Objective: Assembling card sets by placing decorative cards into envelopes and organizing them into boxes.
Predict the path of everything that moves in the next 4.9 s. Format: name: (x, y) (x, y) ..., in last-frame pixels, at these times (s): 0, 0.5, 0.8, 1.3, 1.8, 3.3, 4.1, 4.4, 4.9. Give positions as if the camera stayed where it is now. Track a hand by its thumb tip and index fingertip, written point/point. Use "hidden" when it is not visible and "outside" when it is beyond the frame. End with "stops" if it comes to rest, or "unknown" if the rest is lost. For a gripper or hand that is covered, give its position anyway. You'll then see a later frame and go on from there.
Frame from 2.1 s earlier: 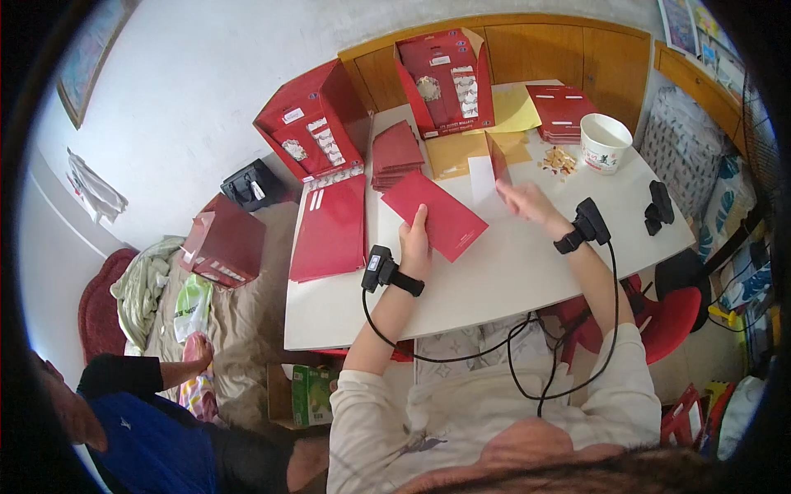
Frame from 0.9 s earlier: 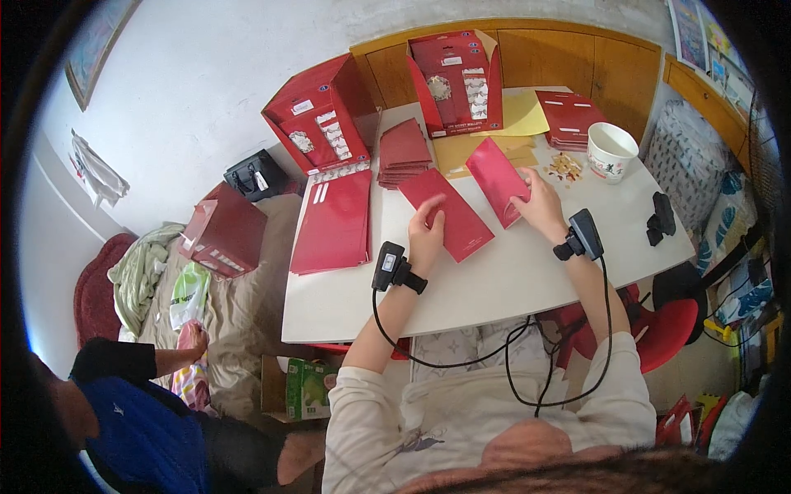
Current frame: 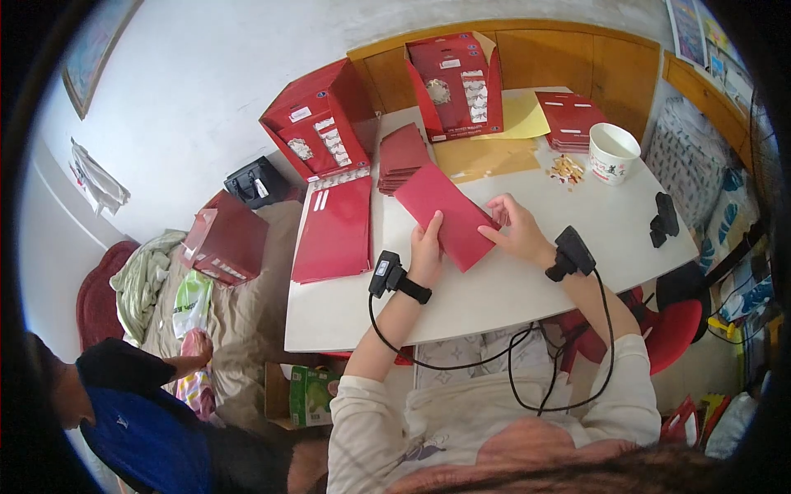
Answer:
right hand: (484, 227)/(492, 215) (479, 238)/(493, 239) (479, 235)/(495, 236) (483, 231)/(487, 223) (486, 233)/(486, 229) (487, 231)/(481, 224) stops

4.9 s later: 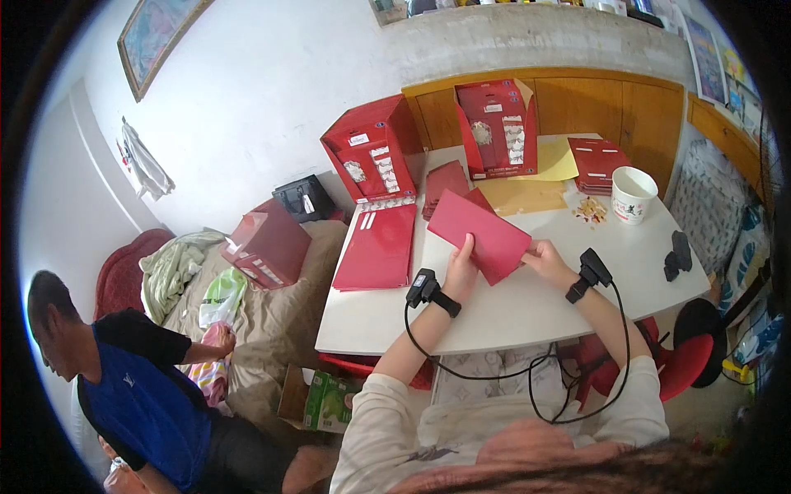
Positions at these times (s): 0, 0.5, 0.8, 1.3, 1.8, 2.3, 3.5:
bundle of red cards: (480, 236) (480, 236) (480, 236) (480, 239) (478, 242) (480, 245) (470, 257)
left hand: (468, 234)/(478, 229) (467, 234)/(479, 230) (468, 234)/(479, 230) (468, 237)/(474, 235) (452, 236)/(466, 240) (451, 236)/(465, 239) (455, 248)/(468, 252)
right hand: (516, 254)/(509, 250) (518, 251)/(511, 251) (518, 255)/(510, 252) (524, 257)/(511, 251) (530, 250)/(521, 254) (529, 257)/(523, 263) (479, 199)/(477, 195)

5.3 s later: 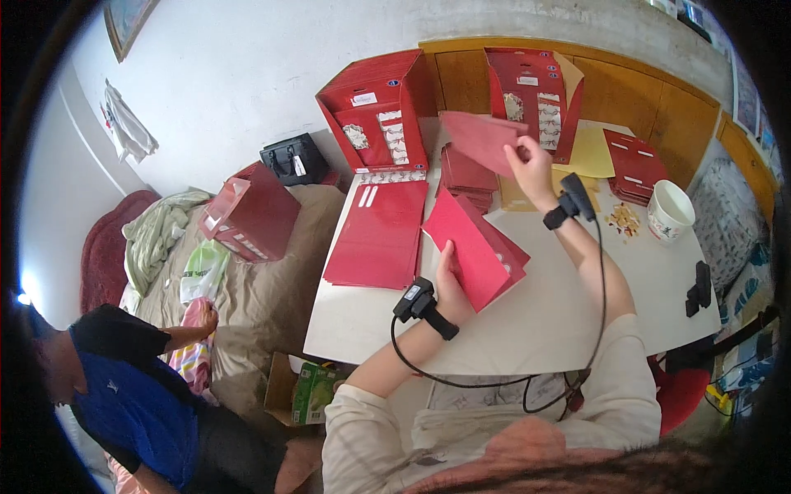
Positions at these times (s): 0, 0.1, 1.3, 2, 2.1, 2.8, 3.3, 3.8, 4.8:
bundle of red cards: (477, 248) (473, 246) (474, 228) (514, 242) (513, 242) (511, 246) (513, 265) (523, 280) (523, 281)
left hand: (452, 241)/(482, 242) (446, 237)/(475, 235) (469, 238)/(417, 209) (509, 258)/(490, 231) (509, 259)/(488, 231) (505, 251)/(497, 232) (505, 240)/(509, 241) (518, 259)/(522, 262) (517, 260)/(520, 268)
right hand: (505, 152)/(512, 152) (530, 153)/(533, 154) (530, 258)/(539, 219) (532, 240)/(531, 222) (532, 240)/(530, 224) (526, 245)/(527, 225) (549, 230)/(548, 236) (591, 194)/(589, 192) (587, 196)/(586, 194)

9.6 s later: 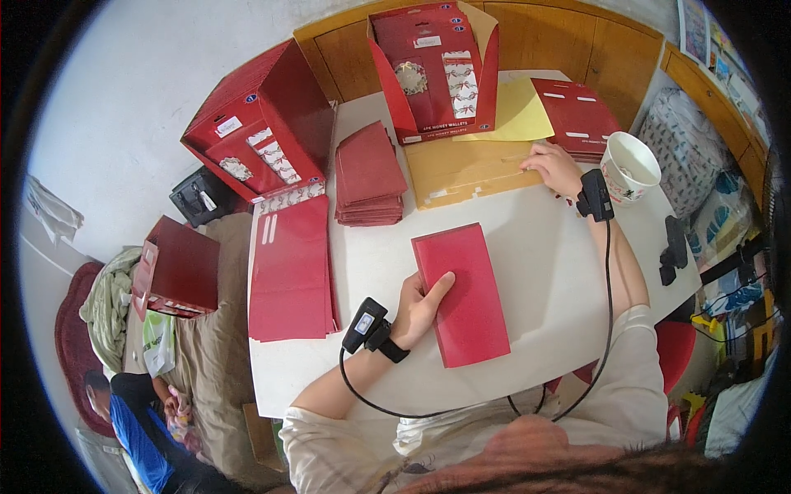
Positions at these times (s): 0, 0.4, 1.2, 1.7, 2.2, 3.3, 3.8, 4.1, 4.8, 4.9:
bundle of red cards: (461, 294) (460, 292) (461, 264) (449, 264) (452, 276) (447, 275) (445, 276) (443, 280) (457, 246) (454, 251)
small adhesive tape piece: hidden (504, 159) (490, 214) (467, 237) (468, 246) (453, 265) stops
left hand: (448, 272)/(457, 276) (447, 273)/(454, 277) (440, 253)/(444, 248) (428, 255)/(432, 246) (434, 260)/(437, 250) (436, 268)/(441, 255) (442, 272)/(445, 259) (445, 276)/(445, 261) (433, 265)/(415, 245) (448, 275)/(433, 246)
right hand: (534, 164)/(527, 164) (512, 157)/(509, 154) (494, 221)/(492, 202) (479, 249)/(477, 244) (481, 257)/(478, 252) (460, 261)/(470, 241) (461, 260)/(470, 243) (460, 263)/(471, 250) (480, 255)/(507, 211) (475, 259)/(493, 228)

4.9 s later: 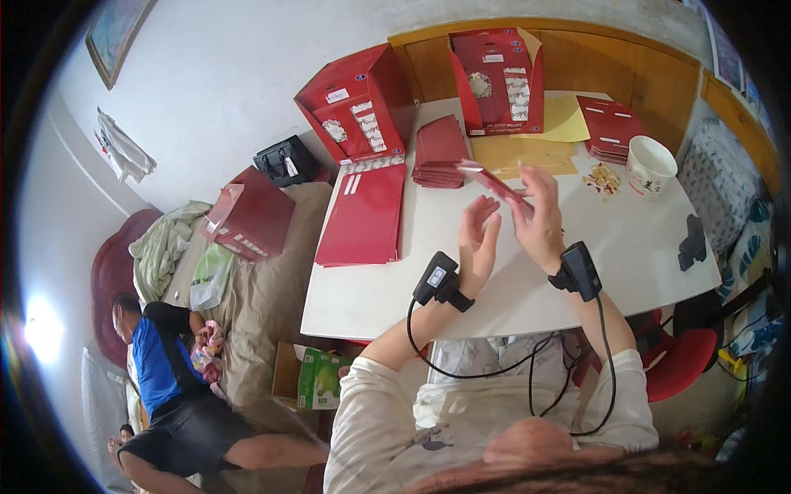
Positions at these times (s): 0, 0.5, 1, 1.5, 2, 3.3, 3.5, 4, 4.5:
bundle of red cards: (497, 188) (492, 206) (496, 208) (495, 206) (500, 210) (486, 217) (482, 219) (491, 217) (491, 218)
left hand: (493, 214)/(483, 196) (477, 209)/(481, 203) (491, 214)/(494, 210) (492, 215)/(494, 208) (484, 212)/(490, 201) (489, 211)/(484, 202) (487, 215)/(483, 206) (493, 211)/(490, 203) (492, 212)/(490, 202)
right hand: (513, 200)/(523, 168) (500, 204)/(503, 193) (505, 199)/(507, 197) (503, 199)/(507, 196) (505, 196)/(533, 187) (508, 195)/(507, 179) (504, 191)/(505, 184) (508, 188)/(505, 181) (512, 184)/(509, 189)

